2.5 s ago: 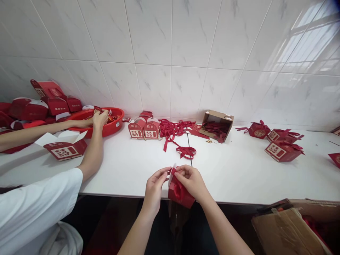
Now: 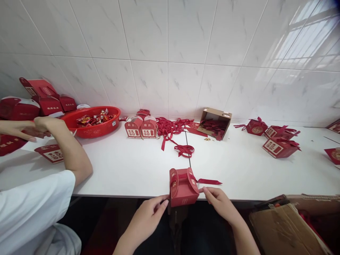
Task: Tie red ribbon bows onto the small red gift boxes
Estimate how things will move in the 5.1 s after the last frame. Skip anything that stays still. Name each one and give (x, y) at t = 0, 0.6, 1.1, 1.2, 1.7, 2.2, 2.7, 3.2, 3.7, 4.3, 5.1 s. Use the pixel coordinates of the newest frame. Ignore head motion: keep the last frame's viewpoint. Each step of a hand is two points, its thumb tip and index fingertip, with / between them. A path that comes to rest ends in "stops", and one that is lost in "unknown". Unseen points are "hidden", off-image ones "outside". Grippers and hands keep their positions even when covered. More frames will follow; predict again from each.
small red gift box: (183, 188) (183, 188) (183, 188) (183, 188) (183, 187) (187, 190) (189, 196) (189, 195) (188, 193) (186, 191) (186, 191)
red ribbon: (195, 182) (196, 182) (187, 176) (187, 175) (183, 177) (194, 173) (195, 177) (193, 177) (192, 177) (187, 155) (187, 158)
left hand: (167, 202)/(169, 203) (168, 204)/(172, 198) (160, 188)/(155, 180) (161, 184)/(159, 182) (147, 182)/(146, 179) (162, 154)/(159, 150) (171, 139)/(167, 136) (172, 137)/(168, 138) (171, 138)/(168, 139) (189, 155)/(186, 152) (175, 157)/(176, 144)
right hand: (203, 189)/(203, 199) (199, 183)/(198, 197) (207, 179)/(203, 183) (209, 177)/(204, 180) (211, 177)/(211, 175) (220, 154)/(217, 149) (215, 142)/(209, 140) (214, 139)/(207, 139) (217, 138)/(209, 137) (193, 156)/(186, 151) (205, 160)/(198, 155)

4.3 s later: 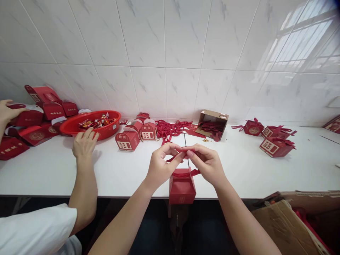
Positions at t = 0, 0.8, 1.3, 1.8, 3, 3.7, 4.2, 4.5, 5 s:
small red gift box: (182, 187) (182, 187) (182, 186) (182, 186) (183, 184) (187, 191) (185, 193) stops
red ribbon: (183, 154) (183, 157) (182, 177) (181, 176) (183, 179) (186, 184) stops
left hand: (184, 154)/(182, 152) (172, 157)/(173, 144) (143, 184)/(145, 178) (176, 176)/(177, 170) (176, 179)/(165, 176) (177, 183)/(178, 188) (179, 184)/(187, 181) (180, 187)/(188, 184) (181, 185)/(187, 189)
right hand: (188, 155)/(182, 150) (200, 159)/(194, 154) (228, 180)/(227, 179) (186, 189)/(184, 168) (192, 180)/(199, 173) (200, 176)/(198, 182) (184, 185)/(184, 189) (189, 188)/(192, 190) (189, 191)/(190, 192)

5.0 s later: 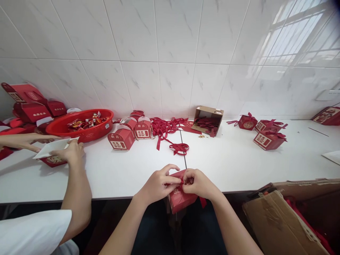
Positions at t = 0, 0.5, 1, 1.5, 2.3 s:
small red gift box: (181, 193) (181, 192) (182, 197) (176, 184) (176, 185)
red ribbon: (182, 183) (182, 183) (183, 189) (178, 174) (177, 178)
left hand: (177, 183)/(184, 186) (174, 181)/(178, 184) (177, 185)/(177, 186) (169, 166)/(170, 167) (172, 174)/(171, 175)
right hand: (185, 188)/(186, 189) (187, 186)/(186, 189) (193, 184)/(192, 184) (187, 179)/(186, 180) (187, 176)/(186, 182)

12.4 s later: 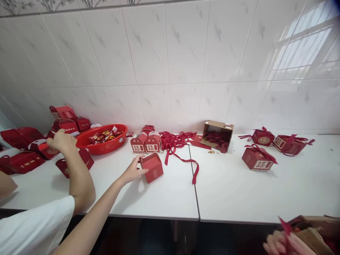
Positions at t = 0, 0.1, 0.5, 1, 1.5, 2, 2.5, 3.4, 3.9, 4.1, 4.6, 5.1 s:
small red gift box: (152, 168) (161, 180) (176, 192) (175, 189) (173, 188) (172, 187) (174, 192) (179, 200) (181, 202) (182, 204) (180, 201) (181, 201)
red ribbon: hidden (259, 236) (202, 225) (194, 213) (193, 209) (184, 199) (187, 197) (186, 196) (182, 191) (180, 189) (178, 191) (191, 191)
left hand: (147, 168)/(145, 157) (154, 179)/(156, 163) (169, 193)/(175, 181) (181, 196)/(185, 183) (181, 195)/(180, 177) (182, 197)/(184, 178) (173, 185)/(162, 167) (169, 183)/(167, 177) (171, 186)/(167, 177) (172, 187)/(164, 173) (154, 187)/(154, 179) (170, 186)/(169, 182)

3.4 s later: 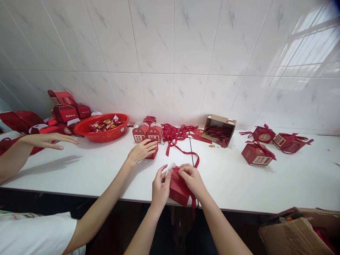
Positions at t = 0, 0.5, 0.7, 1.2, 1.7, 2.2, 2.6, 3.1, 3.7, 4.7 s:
small red gift box: (180, 188) (181, 190) (183, 191) (181, 189) (182, 189) (185, 188) stops
red ribbon: (187, 184) (183, 180) (182, 178) (179, 180) (192, 180) (186, 182) (188, 181) (187, 177) (184, 177) (189, 176)
left hand: (171, 172)/(168, 166) (173, 174)/(168, 167) (174, 176)/(166, 162) (156, 175)/(155, 167) (171, 174)/(170, 172) (172, 178)/(167, 187) (165, 179)/(163, 181) (167, 187)/(169, 197) (161, 186)/(161, 184) (160, 156)/(157, 154)
right hand: (179, 170)/(178, 176) (179, 173)/(177, 177) (178, 173)/(177, 177) (190, 164)/(189, 161) (194, 181)/(192, 180) (200, 178)/(202, 173) (203, 181)/(207, 184) (203, 185)/(202, 197) (209, 181)/(208, 182) (222, 159)/(221, 161)

